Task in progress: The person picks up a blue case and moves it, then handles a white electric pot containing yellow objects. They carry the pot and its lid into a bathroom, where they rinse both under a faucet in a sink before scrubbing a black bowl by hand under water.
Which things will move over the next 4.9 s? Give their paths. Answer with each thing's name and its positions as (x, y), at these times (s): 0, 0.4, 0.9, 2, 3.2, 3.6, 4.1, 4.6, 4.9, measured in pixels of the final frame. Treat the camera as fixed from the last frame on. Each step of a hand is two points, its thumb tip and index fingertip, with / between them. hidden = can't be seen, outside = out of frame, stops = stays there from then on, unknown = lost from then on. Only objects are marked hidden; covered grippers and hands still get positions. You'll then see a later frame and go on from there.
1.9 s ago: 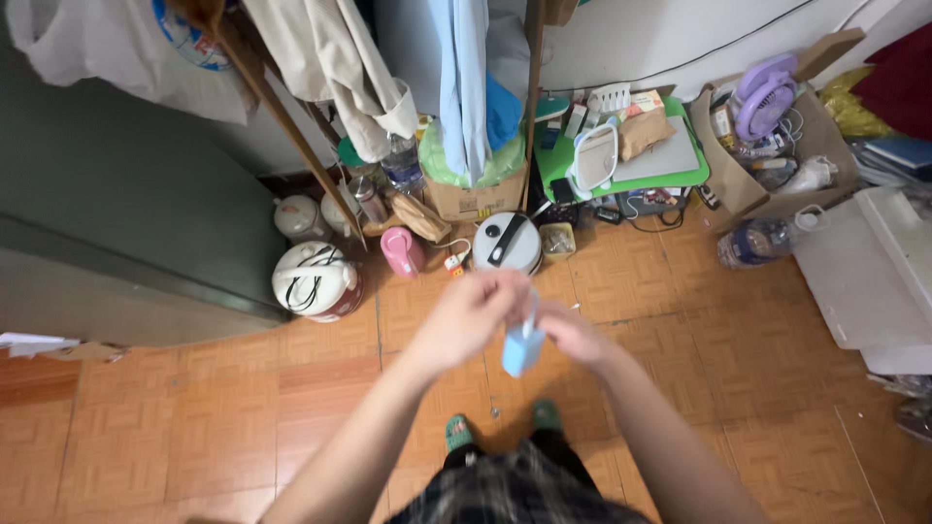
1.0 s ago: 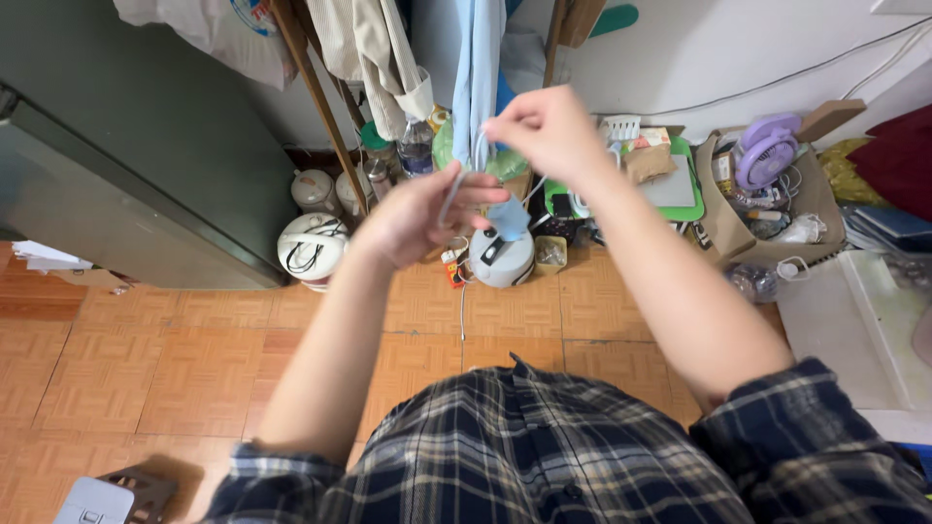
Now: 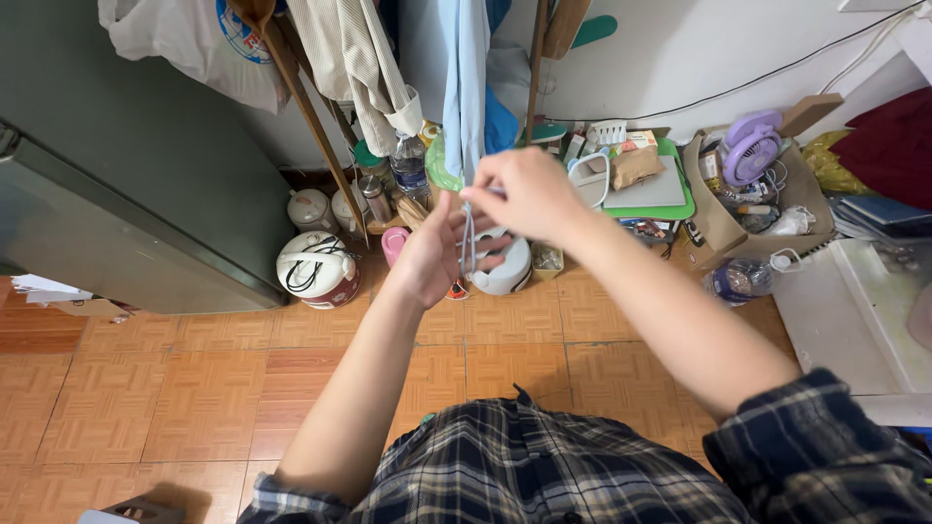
light blue charger with cable: (469, 236) (432, 222) (470, 236) (453, 223) (488, 277) (461, 243) (476, 239) (493, 272) (485, 250)
left hand: (446, 194)/(488, 206) (415, 173)/(444, 161) (458, 206)/(489, 217) (453, 183)/(476, 178) (492, 239)/(515, 265) (478, 219)/(498, 221) (484, 207)/(502, 210) (498, 232)/(516, 264) (493, 227)/(503, 238)
right hand: (465, 194)/(481, 197) (476, 294)/(477, 302) (487, 185)/(493, 187) (479, 288)/(477, 302) (514, 222)/(516, 228) (507, 312)/(500, 318) (490, 304)/(487, 309) (525, 232)/(522, 235) (501, 299)/(492, 299)

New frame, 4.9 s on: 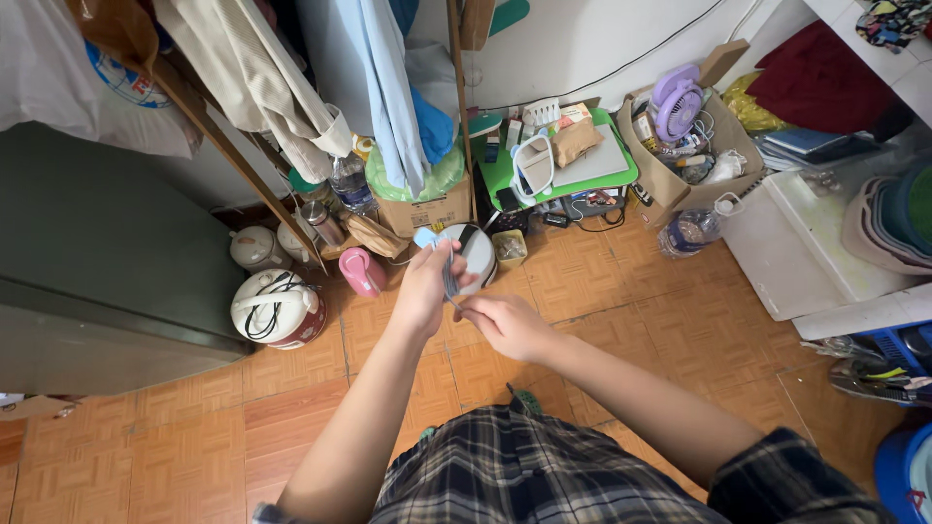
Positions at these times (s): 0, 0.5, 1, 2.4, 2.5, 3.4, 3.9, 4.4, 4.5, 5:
light blue charger with cable: (443, 265) (459, 288) (458, 258) (498, 186) stops
left hand: (446, 239)/(459, 248) (469, 273)/(448, 307) (461, 224)/(453, 247) (507, 186)/(498, 178) (503, 185)/(495, 178) (500, 191)/(484, 185) (494, 190)/(489, 183) (492, 186)/(492, 184) (494, 188)/(496, 188) (421, 264)/(422, 257)
right hand: (470, 311)/(461, 313) (471, 304)/(477, 289) (468, 251)/(472, 245) (507, 185)/(503, 188) (506, 186)/(502, 190) (499, 203)/(498, 192) (495, 196)/(498, 186) (496, 191)/(499, 178) (499, 193)/(499, 182) (464, 238)/(457, 229)

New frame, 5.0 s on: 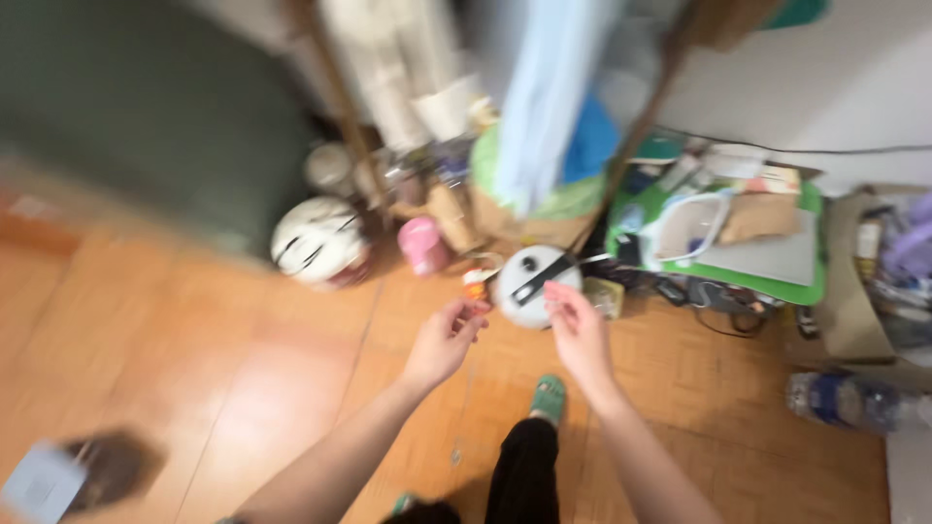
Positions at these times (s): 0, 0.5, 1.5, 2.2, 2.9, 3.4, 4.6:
blue-grey folding case-like stool: (58, 480) (58, 480) (58, 480) (58, 480) (66, 488) outside outside
left hand: (477, 322)/(484, 312) outside outside outside (87, 500)/(104, 502) outside outside
right hand: (553, 311)/(548, 291) (209, 430)/(201, 407) outside outside (37, 481)/(47, 461) outside outside

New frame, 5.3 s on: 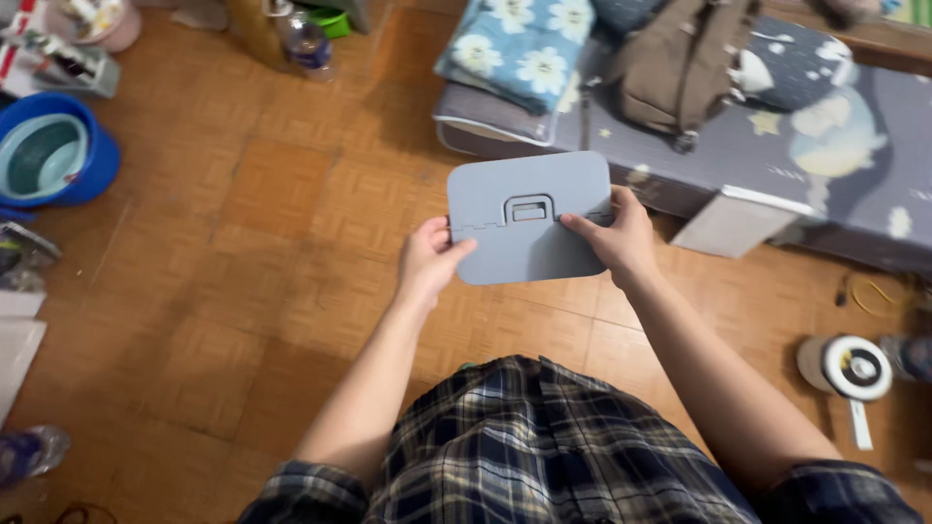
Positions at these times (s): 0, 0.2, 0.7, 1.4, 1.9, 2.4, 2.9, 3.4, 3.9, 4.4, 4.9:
blue-grey folding case-like stool: (529, 217) (484, 193) (355, 44) outside outside outside outside outside outside (364, 34) (439, 88)
left hand: (471, 243)/(457, 222) (435, 222)/(420, 204) (317, 74)/(306, 69) outside outside outside outside outside outside (305, 15)/(315, 10) (328, 87)/(339, 86)
right hand: (563, 218)/(592, 192) (506, 187)/(544, 157) (386, 93)/(353, 11) outside outside outside outside outside outside (363, 47)/(365, 49) (434, 102)/(438, 102)

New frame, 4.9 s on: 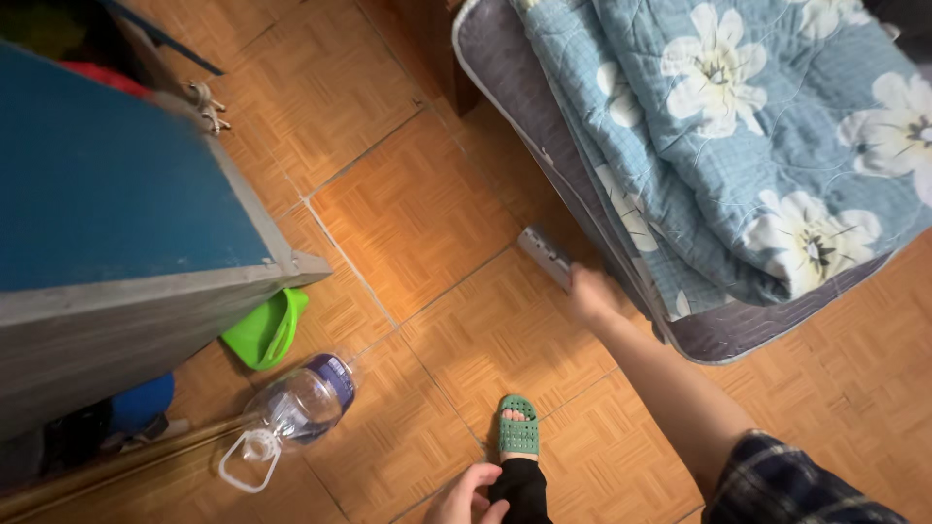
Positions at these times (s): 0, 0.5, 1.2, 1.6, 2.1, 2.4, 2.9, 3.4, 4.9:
blue-grey folding case-like stool: (550, 259) (562, 251) (590, 277) (590, 277) hidden hidden hidden hidden hidden
left hand: (504, 505)/(494, 466) (512, 488)/(503, 453) outside outside unknown
right hand: (572, 288)/(574, 281) (589, 271)/(587, 252) outside/(734, 497) outside unknown

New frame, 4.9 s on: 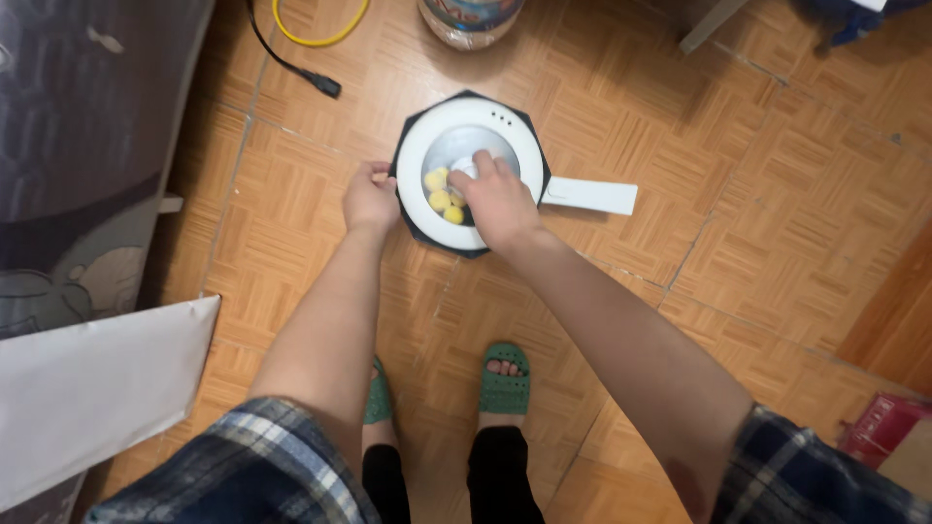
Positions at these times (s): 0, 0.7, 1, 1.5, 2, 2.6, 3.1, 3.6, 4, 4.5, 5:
white electric pot with handle: (469, 175) (469, 175) (469, 175) (469, 175) (459, 176) (452, 218) (415, 316) hidden hidden hidden outside
white-rimmed glass pot lid: (469, 172) (502, 141) (471, 168) (461, 173) (458, 170) (453, 210) hidden hidden hidden hidden hidden
black octagonal bowl with yellow pieces: (466, 178) (369, 216) (306, 225) (320, 229) (325, 232) (325, 232) (325, 232) (325, 232) (325, 232) (325, 232) hidden
left hand: (387, 179)/(386, 168) (296, 243)/(291, 227) (266, 286)/(252, 277) (304, 289)/(298, 279) (481, 198)/(493, 172) (455, 237)/(470, 206) unknown
right hand: (482, 200)/(451, 178) (508, 174)/(486, 144) (480, 201)/(452, 171) (493, 211)/(459, 163) (543, 220)/(548, 186) (527, 284)/(528, 257) outside/(596, 434) unknown

